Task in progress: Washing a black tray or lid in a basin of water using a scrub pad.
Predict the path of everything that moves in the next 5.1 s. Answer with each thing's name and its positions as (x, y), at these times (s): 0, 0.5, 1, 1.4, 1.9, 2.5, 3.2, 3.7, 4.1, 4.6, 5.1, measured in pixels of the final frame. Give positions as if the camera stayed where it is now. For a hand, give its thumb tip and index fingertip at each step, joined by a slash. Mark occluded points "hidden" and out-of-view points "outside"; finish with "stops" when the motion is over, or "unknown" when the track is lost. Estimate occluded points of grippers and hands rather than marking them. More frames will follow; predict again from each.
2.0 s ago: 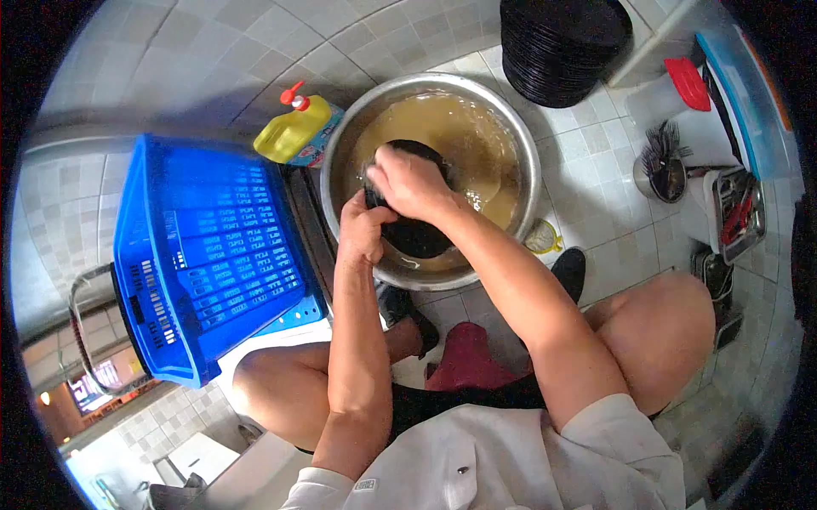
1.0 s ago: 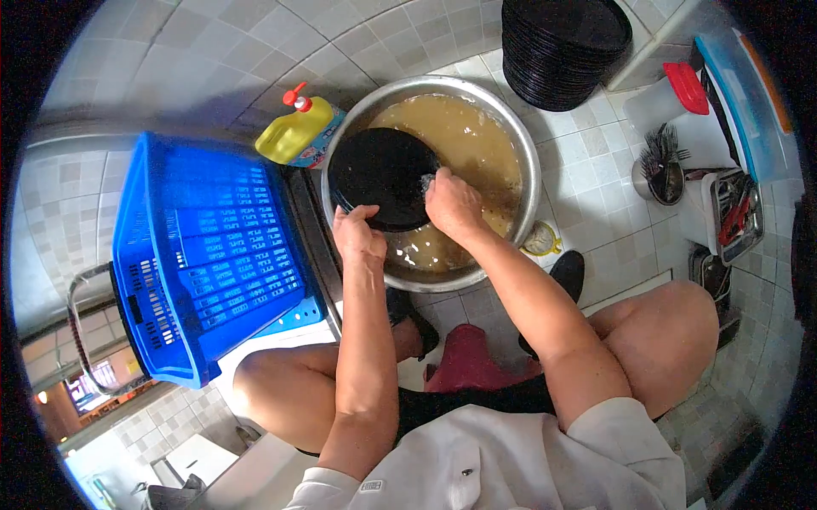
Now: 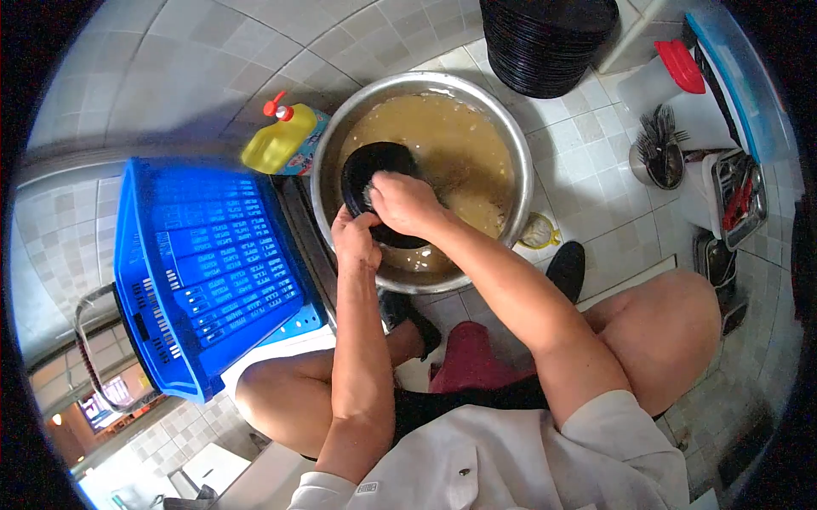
round black tray: (389, 194) (369, 183) (398, 188) (421, 203) (417, 194) (363, 152) (336, 157) (398, 136) (532, 26) (568, 4) outside
steel wool scrub pad: (369, 195) (389, 199) (448, 177) (455, 169) (464, 159) (464, 170) hidden hidden hidden hidden hidden
left hand: (379, 219)/(370, 193) (365, 212)/(349, 196) (384, 212)/(371, 196) (398, 205)/(391, 201) (396, 198)/(399, 190) (346, 148)/(341, 140) (346, 175)/(344, 160) (421, 211)/(421, 201) (392, 203)/(392, 198) (400, 207)/(383, 192) (388, 213)/(372, 199)
right hand: (377, 190)/(386, 193) (395, 202)/(404, 202) (452, 168)/(464, 166) (466, 177)/(475, 165) (461, 169)/(469, 163) (463, 169)/(461, 164) (445, 80)/(429, 121) (510, 86)/(513, 89) (601, 37)/(606, 41) (606, 29)/(599, 38) (577, 33)/(577, 42)

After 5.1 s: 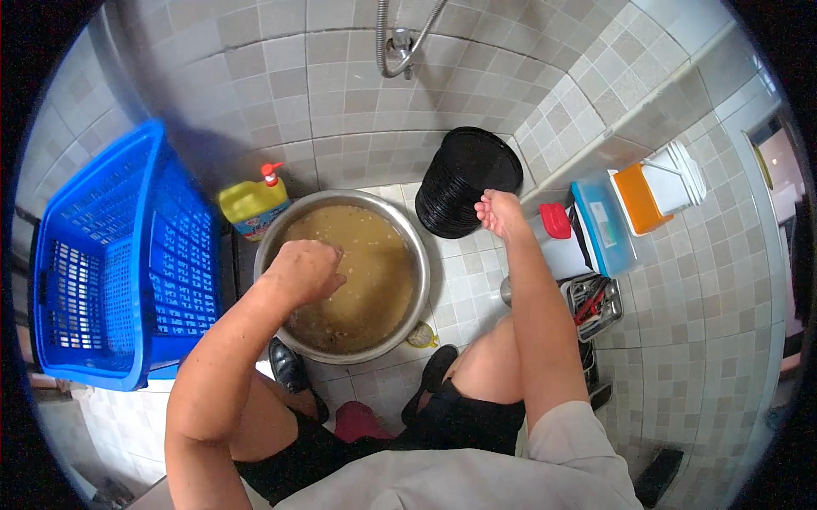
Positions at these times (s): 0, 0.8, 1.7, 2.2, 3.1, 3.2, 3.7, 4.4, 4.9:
left hand: (338, 280)/(326, 268) (328, 268)/(320, 249) (327, 273)/(316, 255) (325, 264)/(316, 248) (325, 268)/(320, 252) (325, 268)/(320, 252) (329, 269)/(322, 253) (325, 255)/(348, 193) (327, 260)/(348, 220)
right hand: (486, 192)/(483, 198) (469, 212)/(468, 222) (432, 250)/(432, 255) (422, 254)/(426, 259) (405, 263)/(407, 261) (405, 270)/(408, 266) (405, 266)/(395, 255) (473, 218)/(436, 234) (577, 348)/(569, 350)

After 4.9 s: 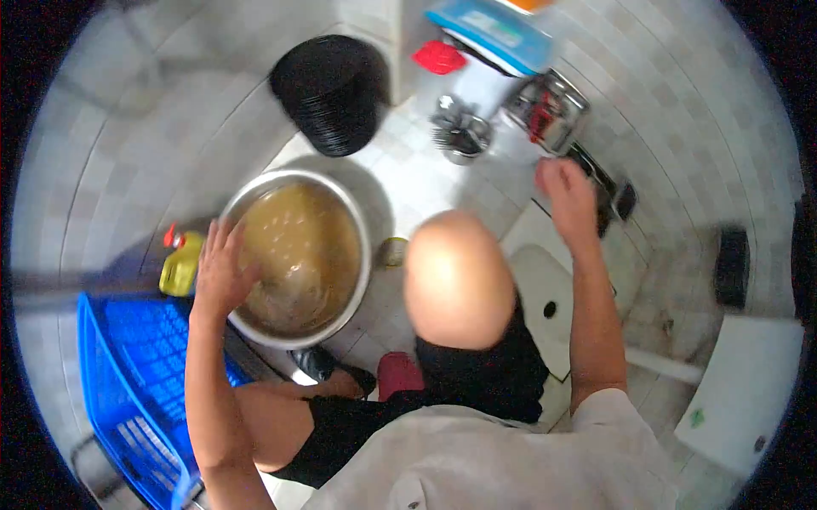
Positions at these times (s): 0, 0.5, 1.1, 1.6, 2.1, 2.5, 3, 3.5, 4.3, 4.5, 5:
left hand: (247, 267)/(235, 224) (243, 268)/(231, 247) (205, 295)/(199, 280) (227, 285)/(218, 280) (226, 285)/(222, 277) (250, 279)/(245, 273) (275, 271)/(265, 276) (281, 278)/(271, 286) (254, 306)/(259, 299) (258, 327)/(262, 319) (266, 286)/(271, 277)
right hand: (546, 172)/(541, 178) (545, 363)/(542, 368) (507, 359)/(505, 363) (508, 362)/(502, 369) (513, 353)/(506, 361) (514, 356)/(508, 363) (512, 356)/(509, 359) (511, 352)/(506, 361) (504, 370)/(500, 377) (505, 369)/(502, 374) (507, 364)/(503, 372)

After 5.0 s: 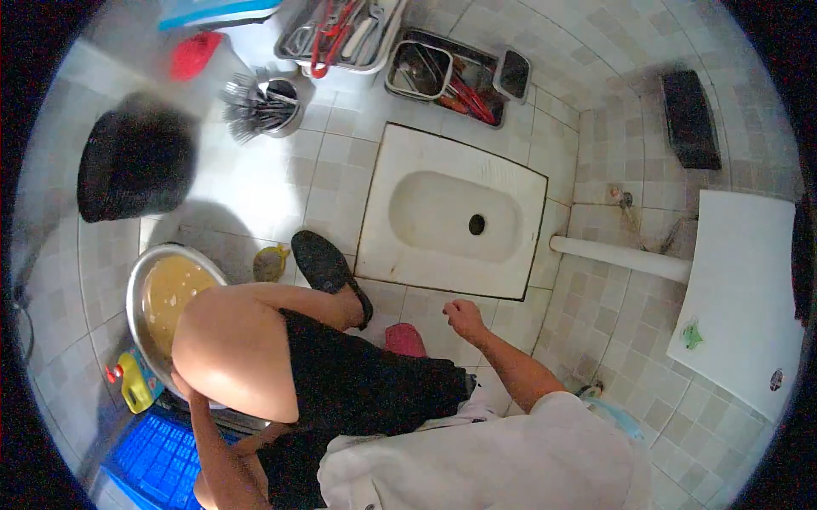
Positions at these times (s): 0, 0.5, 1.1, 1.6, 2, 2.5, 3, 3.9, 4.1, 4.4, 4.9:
round black tray: hidden hidden hidden hidden hidden hidden hidden hidden hidden (204, 330) (222, 337)
steel wool scrub pad: hidden hidden hidden hidden hidden hidden hidden hidden (203, 291) (202, 324) (202, 342)
left hand: (191, 359)/(190, 349) (198, 329)/(201, 333) (219, 323)/(221, 320) (225, 317)/(222, 314) (221, 312)/(219, 319) (223, 310)/(223, 310) (232, 317)/(231, 320) (217, 333)/(223, 340) (212, 341)/(215, 347) (202, 346)/(202, 348) (215, 345)/(213, 337)
right hand: (446, 307)/(447, 314) (455, 263)/(456, 264) (515, 112)/(504, 114) (168, 320)/(174, 307) (222, 310)/(209, 297) (226, 304)/(226, 301) (232, 303)/(235, 297) (220, 288)/(218, 274) (206, 300)/(206, 285) (208, 332)/(203, 318) (207, 340)/(197, 340)

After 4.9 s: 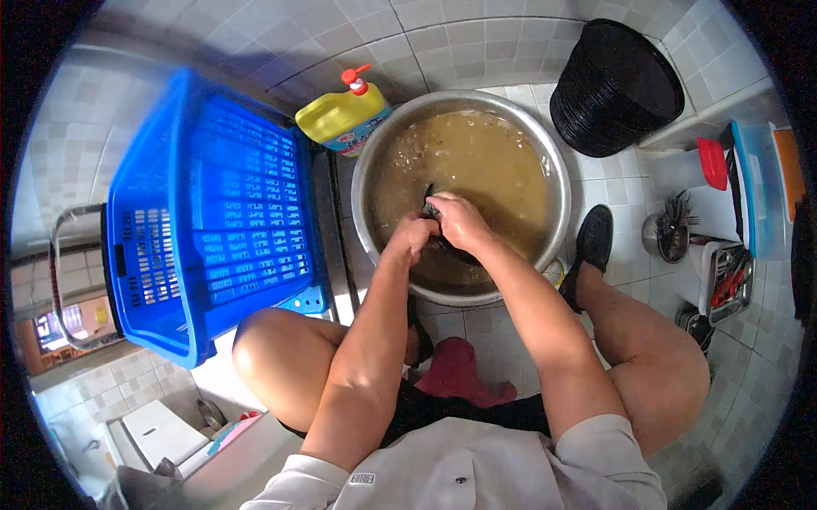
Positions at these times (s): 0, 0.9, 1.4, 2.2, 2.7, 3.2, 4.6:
round black tray: (449, 235) (448, 233) (464, 228) (447, 219) (443, 219) (446, 216) (464, 223)
steel wool scrub pad: (431, 208) (467, 240) (465, 230) (461, 212) (459, 177) (433, 169) hidden
left hand: (439, 230)/(439, 219) (445, 223)/(446, 221) (450, 234)/(446, 218) (433, 240)/(427, 232) (429, 255)/(418, 235) (431, 254)/(426, 239) (443, 254)/(444, 238)
right hand: (439, 215)/(430, 200) (485, 244)/(485, 244) (454, 195)/(454, 192) (459, 221)/(459, 219) (463, 183)/(461, 183) (437, 173)/(439, 171) (429, 188)/(433, 186)

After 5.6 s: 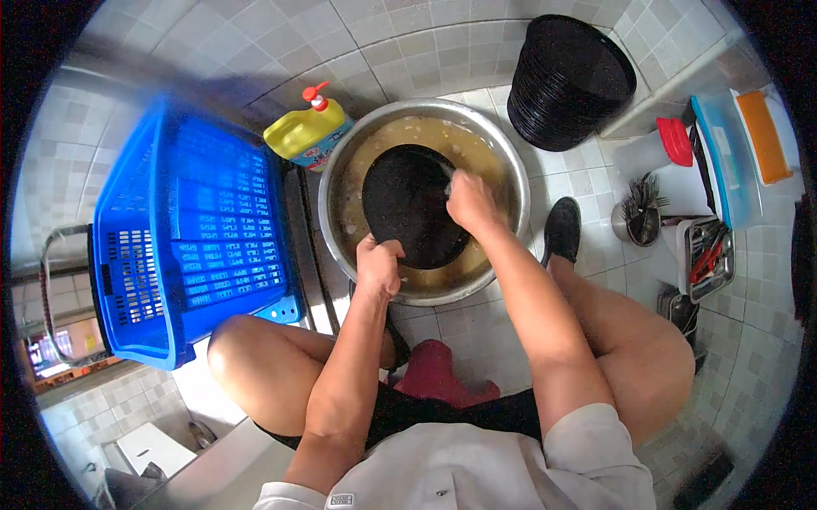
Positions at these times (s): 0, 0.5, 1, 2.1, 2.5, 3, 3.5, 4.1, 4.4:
round black tray: (416, 207) (413, 203) (414, 208) (452, 191) (429, 170) (412, 208) (392, 214) (403, 214) (406, 212)
steel wool scrub pad: (451, 189) (424, 213) (464, 206) (476, 175) (484, 142) (474, 181) (407, 195) (425, 175) (439, 195)
left hand: (400, 248)/(397, 239) (401, 243)/(392, 232) (406, 236)/(404, 223) (429, 231)/(433, 226) (398, 182)/(395, 181) (374, 189)/(380, 196) (367, 221)/(363, 205) (374, 236)/(366, 217) (380, 239)/(375, 213)
right hand: (457, 193)/(457, 189) (432, 214)/(430, 211) (463, 205)/(470, 205) (474, 188)/(488, 175) (478, 155)/(475, 132) (460, 189)/(465, 178) (403, 204)/(408, 190) (431, 183)/(431, 181) (444, 205)/(443, 203)

